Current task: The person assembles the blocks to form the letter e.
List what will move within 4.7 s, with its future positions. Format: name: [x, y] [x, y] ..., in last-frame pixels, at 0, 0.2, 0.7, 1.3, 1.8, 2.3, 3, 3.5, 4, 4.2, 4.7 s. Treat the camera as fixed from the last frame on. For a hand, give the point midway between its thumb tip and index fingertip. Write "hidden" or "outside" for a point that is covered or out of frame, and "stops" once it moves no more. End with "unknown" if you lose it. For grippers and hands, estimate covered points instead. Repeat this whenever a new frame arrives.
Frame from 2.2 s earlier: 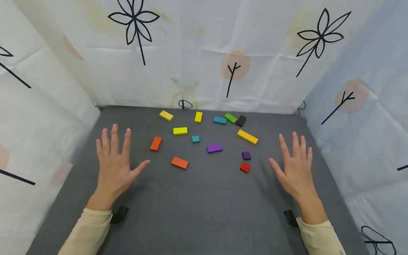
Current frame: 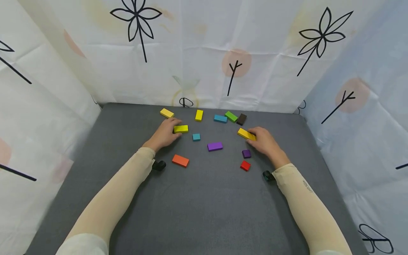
lemon yellow block: [181, 129] [181, 129] [182, 128] [181, 129] [181, 129] [181, 128] [181, 128] [182, 128] [189, 126] [193, 126] [205, 127]
long golden yellow block: [247, 135] [248, 134] [247, 134] [243, 132] [235, 132] stops
left hand: [180, 128] [180, 128] [179, 128] [179, 129] [179, 129] [179, 129] [179, 129] [180, 128] [186, 126] [190, 126] [203, 128]
right hand: [247, 136] [247, 136] [248, 135] [242, 131] [235, 132] [231, 134] stops

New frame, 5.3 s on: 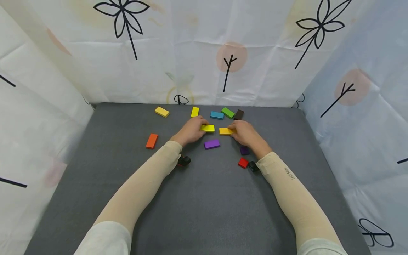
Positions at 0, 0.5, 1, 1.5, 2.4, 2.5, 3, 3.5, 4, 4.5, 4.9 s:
lemon yellow block: [208, 128] [212, 130] [213, 130] [209, 132] [206, 135] [206, 135] [206, 135] [203, 134] stops
long golden yellow block: [229, 131] [229, 131] [229, 131] [225, 132] [221, 135] stops
left hand: [205, 128] [210, 129] [211, 129] [207, 132] [204, 135] [203, 135] [204, 135] [214, 137] [221, 145] stops
right hand: [228, 131] [228, 131] [228, 131] [225, 132] [221, 136] [220, 136] [221, 136] [226, 132] [231, 129] [239, 119] [242, 112]

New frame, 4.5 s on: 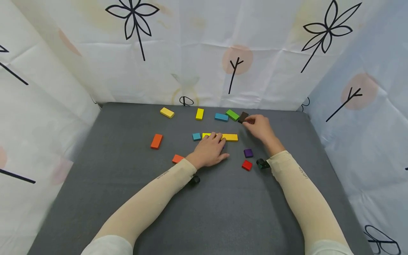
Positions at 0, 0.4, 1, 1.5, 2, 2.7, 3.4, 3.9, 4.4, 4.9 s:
dark brown block: [243, 118] [243, 118] [244, 118] [245, 117] [244, 118] [244, 121] [242, 124] [240, 125] [238, 127] [238, 128]
right hand: [244, 121] [247, 115] [245, 116] [245, 116] [243, 117] [244, 121] [241, 123] [239, 126] [238, 127] unknown

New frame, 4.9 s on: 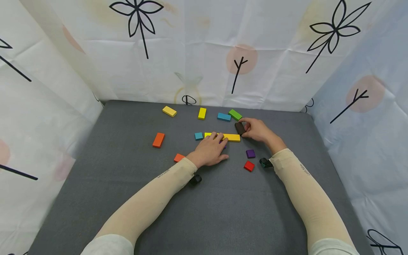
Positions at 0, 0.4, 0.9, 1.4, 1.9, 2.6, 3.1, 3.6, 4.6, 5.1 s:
oblong blue block: [224, 117] [224, 117] [224, 117] [224, 117] [224, 117] [224, 117] [224, 117] [221, 117] [216, 116] [216, 116]

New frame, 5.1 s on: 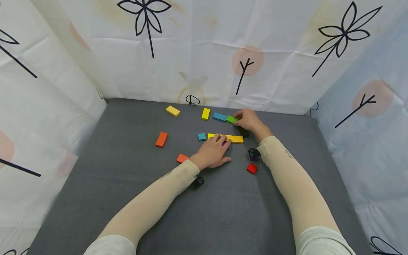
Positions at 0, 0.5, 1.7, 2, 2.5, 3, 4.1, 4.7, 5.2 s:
left hand: [230, 151] [231, 151] [232, 146] [227, 130] [220, 116] stops

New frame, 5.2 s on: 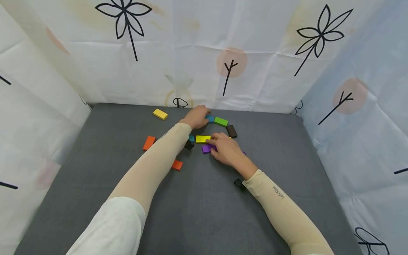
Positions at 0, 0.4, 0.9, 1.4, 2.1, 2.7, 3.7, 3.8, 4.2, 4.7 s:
left hand: [209, 116] [201, 110] [193, 111] [194, 114] [194, 115] [195, 119] [196, 123] stops

